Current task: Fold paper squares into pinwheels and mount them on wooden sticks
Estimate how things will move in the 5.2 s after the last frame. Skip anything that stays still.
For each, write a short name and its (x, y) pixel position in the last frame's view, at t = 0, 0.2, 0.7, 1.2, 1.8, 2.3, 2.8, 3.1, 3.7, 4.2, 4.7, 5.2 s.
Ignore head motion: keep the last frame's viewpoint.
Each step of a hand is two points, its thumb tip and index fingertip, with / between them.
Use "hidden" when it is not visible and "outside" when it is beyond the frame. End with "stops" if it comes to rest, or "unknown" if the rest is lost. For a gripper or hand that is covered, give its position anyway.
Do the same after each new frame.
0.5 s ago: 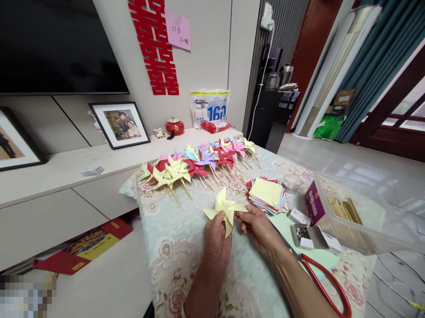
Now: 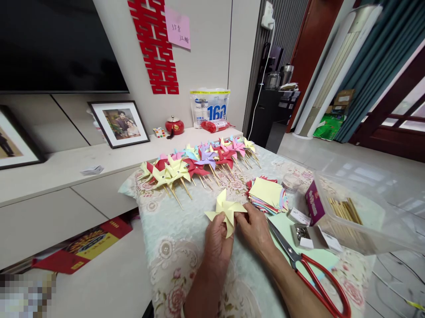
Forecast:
left hand: (227, 212)/(224, 212) (227, 211)/(223, 211) (225, 210)/(221, 210) (228, 212)/(224, 210) (229, 212)/(228, 208) (227, 211)/(227, 206) (234, 213)/(233, 205) (234, 213)/(233, 204) (236, 216)/(234, 206) (234, 217)/(232, 212) (231, 218)/(229, 213) (231, 215)/(230, 210)
right hand: (238, 211)/(242, 219) (237, 211)/(239, 218) (238, 217)/(235, 218) (237, 212)/(235, 216) (240, 215)/(237, 218) (242, 210)/(244, 217) (238, 217)/(238, 221) (239, 215)/(237, 219) (238, 213)/(237, 220) (238, 213)/(239, 221) (236, 212)/(236, 220) (234, 211)/(241, 193)

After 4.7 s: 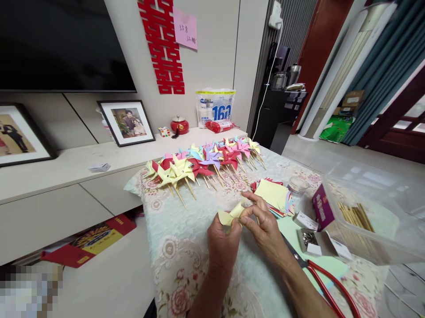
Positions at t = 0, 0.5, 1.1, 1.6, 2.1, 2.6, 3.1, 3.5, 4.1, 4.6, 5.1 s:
right hand: (242, 215)/(242, 223) (239, 213)/(246, 194) (239, 214)/(241, 200) (239, 214)/(241, 201) (239, 214)/(241, 203) stops

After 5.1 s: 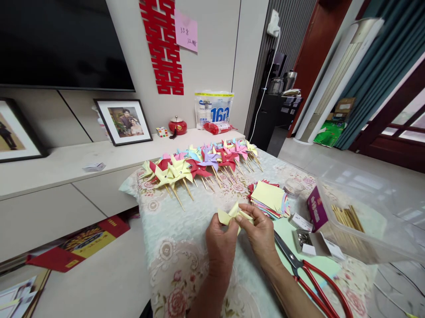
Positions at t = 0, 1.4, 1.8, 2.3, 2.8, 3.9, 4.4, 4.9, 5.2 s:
yellow paper pinwheel: (234, 216) (236, 215) (234, 216) (233, 215) (229, 214) (228, 213) (229, 213) (224, 209) (222, 208)
wooden stick: hidden hidden hidden hidden hidden hidden (339, 203) (288, 214) (277, 221)
left hand: (233, 219)/(232, 216) (240, 218)/(235, 212) (239, 217)/(236, 211) (240, 217)/(237, 211) (233, 213)/(230, 209) (231, 213)/(229, 210) (230, 213)/(228, 211) (229, 211)/(225, 208) (226, 210)/(222, 207)
right hand: (236, 214)/(238, 207) (238, 213)/(240, 205) (238, 214)/(240, 205) (239, 214)/(241, 204) (254, 204)/(252, 197) (322, 223)/(329, 219) (343, 205)/(348, 208) (272, 217)/(278, 223) (230, 239)/(232, 241)

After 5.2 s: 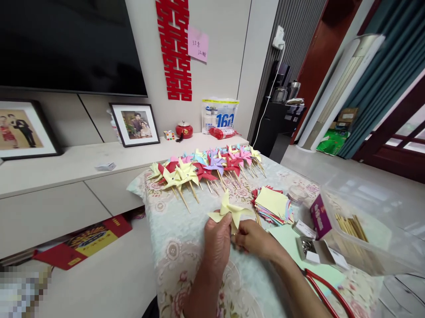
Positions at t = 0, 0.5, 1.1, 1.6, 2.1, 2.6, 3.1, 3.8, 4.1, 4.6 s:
yellow paper pinwheel: (229, 211) (239, 220) (247, 220) (243, 253) (240, 262) (248, 248) (251, 237) (258, 233) stops
wooden stick: (282, 226) (263, 236) (264, 239) (234, 219) (233, 223) (231, 216) (237, 223) (239, 230) (238, 231) (235, 232)
left hand: (233, 212)/(229, 210) (242, 221)/(238, 220) (247, 224)/(244, 218) (226, 216)/(240, 221) (227, 212)/(226, 208) (234, 215)/(232, 215) (241, 221)/(241, 222) (246, 224)/(247, 226) stops
right hand: (235, 242)/(237, 244) (250, 217)/(248, 211) (250, 222)/(248, 220) (248, 256)/(243, 250) (245, 265)/(241, 260) (253, 247)/(252, 244) (254, 233)/(250, 235) (254, 226)/(250, 229) stops

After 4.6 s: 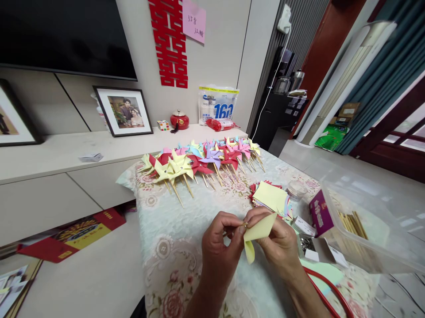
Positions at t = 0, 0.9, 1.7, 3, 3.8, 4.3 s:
left hand: (242, 225)/(243, 228) (242, 228)/(245, 231) (239, 229)/(244, 231) (238, 231)/(243, 231) (243, 234)/(247, 236) (244, 235)/(248, 237)

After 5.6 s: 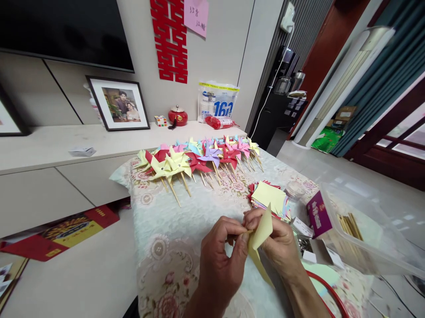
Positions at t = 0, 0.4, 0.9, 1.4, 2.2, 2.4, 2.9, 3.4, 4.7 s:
yellow paper pinwheel: (259, 238) (256, 235) (256, 232) (249, 222) (239, 225) (239, 226) (231, 221) (231, 221) (245, 222)
wooden stick: hidden hidden hidden (237, 239) (234, 250) (233, 253) (231, 261) (230, 262) hidden
left hand: (246, 235)/(249, 240) (243, 234)/(247, 237) (245, 234)/(250, 237) (253, 235)/(248, 226) (249, 231)/(242, 226) (249, 233)/(243, 228) (239, 221)/(235, 222) (240, 222)/(232, 223) (235, 228)/(244, 224)
right hand: (252, 233)/(249, 231) (252, 230)/(247, 228) (252, 230)/(250, 231) (247, 219)/(247, 219) (244, 225)/(242, 226) (243, 226)/(242, 228) (246, 219)/(242, 206) (246, 218)/(238, 214) (247, 221)/(250, 225)

